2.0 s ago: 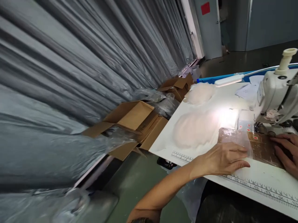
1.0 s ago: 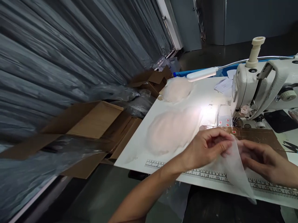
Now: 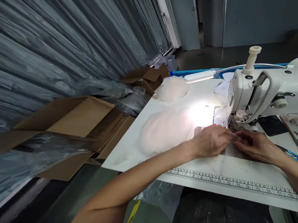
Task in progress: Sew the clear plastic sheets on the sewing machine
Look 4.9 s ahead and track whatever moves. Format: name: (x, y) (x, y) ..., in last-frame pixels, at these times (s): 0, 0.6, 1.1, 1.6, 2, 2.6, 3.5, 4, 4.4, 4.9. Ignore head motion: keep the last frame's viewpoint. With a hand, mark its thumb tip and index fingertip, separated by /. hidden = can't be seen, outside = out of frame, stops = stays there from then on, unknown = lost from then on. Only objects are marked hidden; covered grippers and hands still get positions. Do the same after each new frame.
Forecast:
translucent sheet: (225, 146) (225, 144) (223, 141) (219, 136) (223, 140) (222, 139) (223, 138) stops
left hand: (227, 138)/(230, 136) (229, 150)/(227, 135) (225, 146)/(225, 128) (214, 124)/(219, 123) (227, 139)/(230, 137) (223, 138)/(224, 141) (223, 137)/(225, 139) (223, 137)/(224, 139) (224, 139)/(226, 139) (225, 139)/(225, 139)
right hand: (234, 141)/(233, 139) (232, 139)/(232, 137) (232, 139)/(232, 139) (232, 140)/(233, 136) (232, 142)/(227, 141) (234, 137)/(225, 131) (233, 137)/(226, 131) (235, 137)/(227, 130) (235, 137)/(226, 131) (240, 134)/(232, 129)

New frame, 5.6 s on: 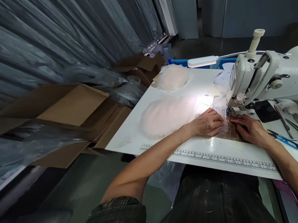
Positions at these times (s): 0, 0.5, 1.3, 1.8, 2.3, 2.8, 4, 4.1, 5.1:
left hand: (221, 126)/(223, 125) (219, 126)/(224, 125) (221, 124)/(223, 123) (222, 124)/(224, 119) (222, 125)/(224, 118) (224, 126)/(224, 118) (223, 121)/(226, 116) stops
right hand: (237, 124)/(229, 121) (237, 124)/(229, 121) (233, 129)/(225, 127) (234, 129)/(225, 127) (234, 129)/(225, 127) (233, 129)/(225, 126) (233, 126)/(225, 122) stops

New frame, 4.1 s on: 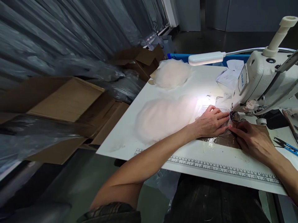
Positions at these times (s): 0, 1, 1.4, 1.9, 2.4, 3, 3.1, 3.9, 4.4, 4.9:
translucent sheet: (223, 124) (224, 123) (223, 125) (224, 128) (225, 127) (224, 126) (224, 125) (224, 121) (223, 118) (222, 116)
left hand: (227, 126)/(230, 120) (228, 127)/(230, 120) (225, 126)/(225, 125) (226, 132)/(228, 132) (225, 132)/(227, 133) (226, 134)/(225, 135) (226, 134)/(225, 135) (226, 133)/(227, 127) (227, 133)/(228, 124) (227, 133)/(229, 119)
right hand: (237, 132)/(229, 127) (239, 133)/(229, 128) (239, 132)/(229, 127) (239, 132)/(229, 127) (239, 132)/(229, 127) (237, 132)/(230, 127) (237, 132)/(229, 126) (236, 130)/(230, 123) (239, 128)/(233, 121) (246, 117)/(246, 127)

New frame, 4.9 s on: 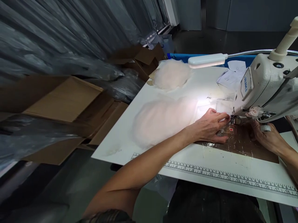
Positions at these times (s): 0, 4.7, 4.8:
left hand: (228, 138)/(230, 123) (175, 125)/(177, 113) (175, 121)/(177, 110)
right hand: (248, 121)/(248, 131) (217, 172)/(214, 166) (217, 171)/(215, 167)

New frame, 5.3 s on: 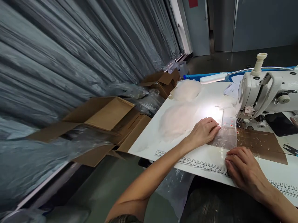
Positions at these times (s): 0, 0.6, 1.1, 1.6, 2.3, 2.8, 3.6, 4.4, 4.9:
translucent sheet: (224, 144) (232, 143) (231, 146) (227, 141) (221, 140) (223, 141) (222, 139) (224, 140) (219, 140)
left hand: (218, 127)/(217, 126) (235, 140)/(231, 137) (222, 134)/(220, 134) (222, 133)/(222, 136) (223, 103)/(226, 103) (230, 95)/(232, 95) (221, 99)/(229, 98) (173, 118)/(178, 111) (179, 118)/(178, 120)
right hand: (229, 161)/(226, 163) (248, 148)/(242, 139) (237, 148)/(232, 149) (234, 144)/(231, 145) (235, 131)/(235, 137) (235, 133)/(234, 135) (236, 133)/(234, 136) (238, 139)/(238, 130) (228, 155)/(224, 153)

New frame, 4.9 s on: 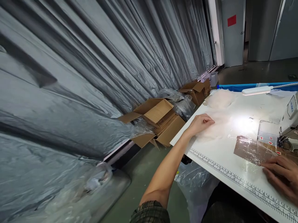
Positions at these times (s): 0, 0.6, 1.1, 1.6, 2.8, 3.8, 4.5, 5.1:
translucent sheet: (255, 154) (225, 131) hidden hidden hidden hidden hidden hidden
translucent sheet: (214, 125) (186, 105) (252, 151) (258, 154) (268, 156) (272, 159) (261, 151) (267, 152)
left hand: (215, 123)/(213, 124) (179, 103)/(181, 103) (256, 147)/(259, 152) (250, 141)/(248, 143) (274, 160)/(281, 162) (276, 159)/(280, 161) (275, 142)/(271, 142) (266, 157)/(262, 157)
right hand: (266, 173)/(261, 170) (224, 131)/(221, 130) (277, 156)/(270, 153) outside/(291, 157) unknown

